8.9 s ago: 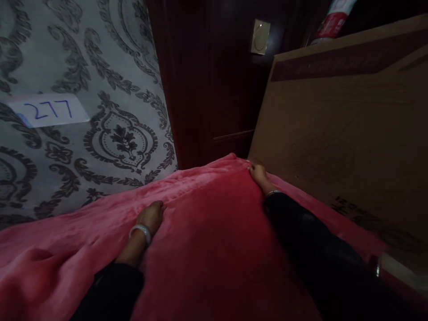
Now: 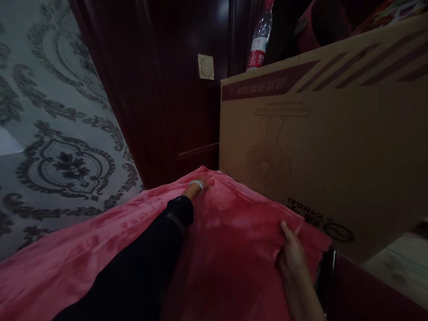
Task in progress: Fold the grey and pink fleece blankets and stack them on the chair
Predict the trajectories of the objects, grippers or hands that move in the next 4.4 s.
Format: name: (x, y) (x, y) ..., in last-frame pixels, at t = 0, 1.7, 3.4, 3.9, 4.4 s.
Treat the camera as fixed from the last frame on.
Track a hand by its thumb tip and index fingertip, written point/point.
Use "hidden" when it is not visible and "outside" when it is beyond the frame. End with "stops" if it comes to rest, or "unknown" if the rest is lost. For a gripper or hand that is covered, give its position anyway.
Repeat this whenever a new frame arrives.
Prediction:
pink fleece blanket: (197, 254) outside outside outside outside
right hand: (279, 222)/(273, 222) (208, 285)/(215, 242) unknown

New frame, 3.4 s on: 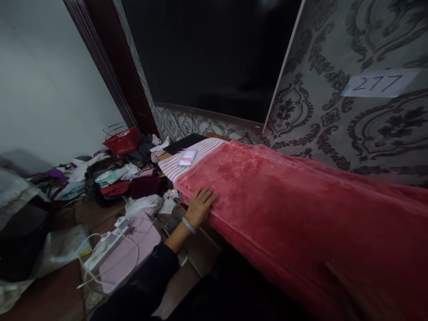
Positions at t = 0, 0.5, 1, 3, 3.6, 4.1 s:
pink fleece blanket: (301, 218) (306, 217) (298, 213) (351, 253) (320, 229) (336, 241)
left hand: (209, 205)/(218, 195) (183, 189)/(189, 180) (255, 193)/(254, 176) (386, 222)/(371, 201) unknown

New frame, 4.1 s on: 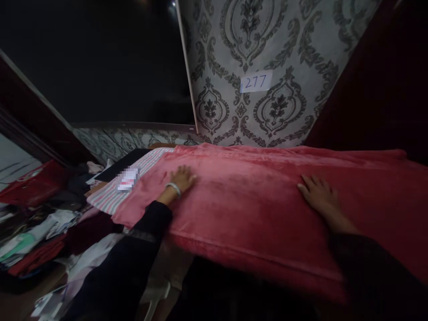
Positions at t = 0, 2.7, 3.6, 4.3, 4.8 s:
pink fleece blanket: (267, 210) (257, 206) (288, 219) (266, 202) (279, 208)
right hand: (298, 181)/(301, 176) (271, 218)/(268, 201) (282, 195)/(279, 186) (279, 161)/(284, 145) (277, 174)/(284, 159)

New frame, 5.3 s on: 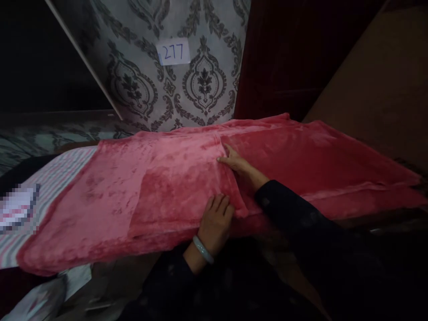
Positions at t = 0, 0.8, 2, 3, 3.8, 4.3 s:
pink fleece blanket: (217, 183) (212, 182) (214, 182) (212, 181) (208, 178) (209, 181)
left hand: (228, 214)/(235, 207) (230, 210)/(235, 207) (195, 192)/(204, 171) (180, 147)/(178, 140) (179, 147)/(174, 143) (162, 151)/(158, 146)
right hand: (217, 159)/(219, 144) (213, 141)/(216, 133) unknown

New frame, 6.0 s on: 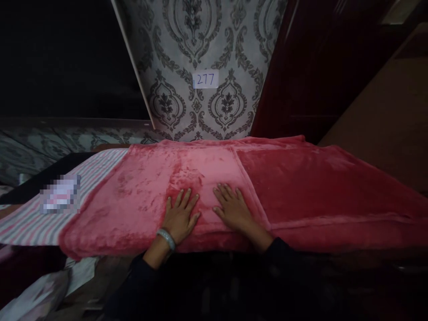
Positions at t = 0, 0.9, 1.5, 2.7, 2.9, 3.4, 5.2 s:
pink fleece blanket: (244, 189) (236, 179) (224, 186) (236, 195) (238, 197) (240, 197) (238, 181)
left hand: (197, 213)/(198, 196) (189, 153)/(189, 146) (196, 159)/(191, 154) (202, 180)/(200, 169) (192, 181)/(190, 171) (174, 210)/(162, 220) (179, 147)/(183, 140)
right hand: (215, 207)/(214, 190) (200, 154)/(198, 146) (219, 155)/(225, 150) (240, 179)/(242, 170) (250, 183)/(249, 174) (250, 198)/(253, 184) (189, 191)/(178, 176)

